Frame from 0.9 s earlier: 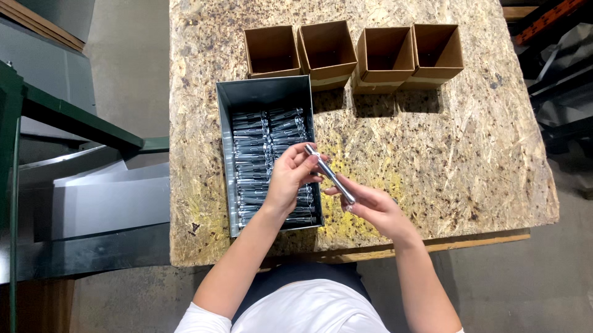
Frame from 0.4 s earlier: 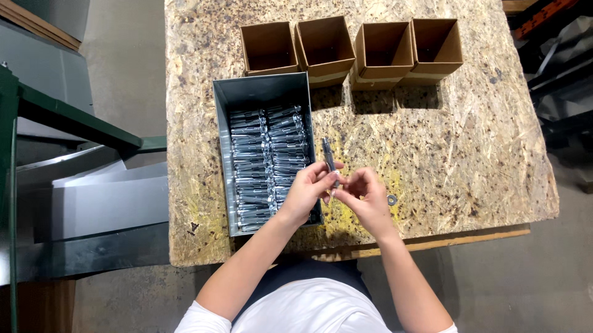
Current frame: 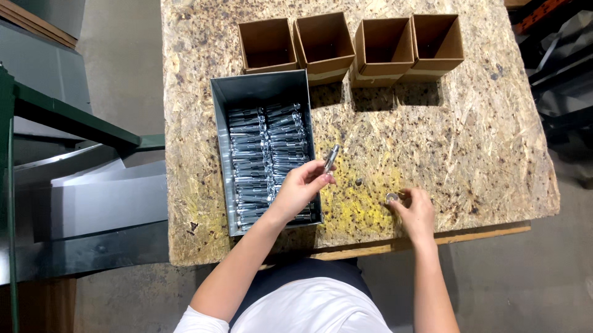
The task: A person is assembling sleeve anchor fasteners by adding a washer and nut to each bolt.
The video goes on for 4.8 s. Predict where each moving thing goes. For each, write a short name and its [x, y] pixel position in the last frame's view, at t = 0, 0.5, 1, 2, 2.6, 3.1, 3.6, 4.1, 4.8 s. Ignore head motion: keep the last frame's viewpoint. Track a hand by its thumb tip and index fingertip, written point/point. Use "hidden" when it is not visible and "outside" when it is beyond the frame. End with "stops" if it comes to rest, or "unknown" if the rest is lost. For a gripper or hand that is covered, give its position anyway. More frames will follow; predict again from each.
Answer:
silver sleeve anchor bolt: [329, 165] [335, 175] [343, 182] [327, 178] [331, 184] [336, 184] [334, 180] [333, 180] [309, 198]
flat metal washer: [392, 198] [391, 196] [361, 176] [344, 171] [348, 180] [353, 180] [351, 175] [350, 177] [324, 192]
small metal nut: [358, 182] [358, 182] [356, 177] [354, 168] [353, 179] [358, 178] [356, 174] [354, 175] [327, 191]
left hand: [331, 175]/[335, 164] [331, 186]/[337, 176] [337, 190]/[343, 179] [321, 185]/[328, 172] [324, 192]/[333, 180] [327, 190]/[335, 181] [325, 187]/[332, 178] [324, 188]/[331, 179] [303, 206]/[312, 196]
right hand: [389, 205]/[401, 195] [389, 199]/[396, 196] [368, 180]/[367, 173] [357, 171]/[359, 167] [348, 183]/[351, 171] [362, 165]/[353, 176] [359, 176]/[353, 173] [353, 179]/[351, 176] [327, 191]/[329, 198]

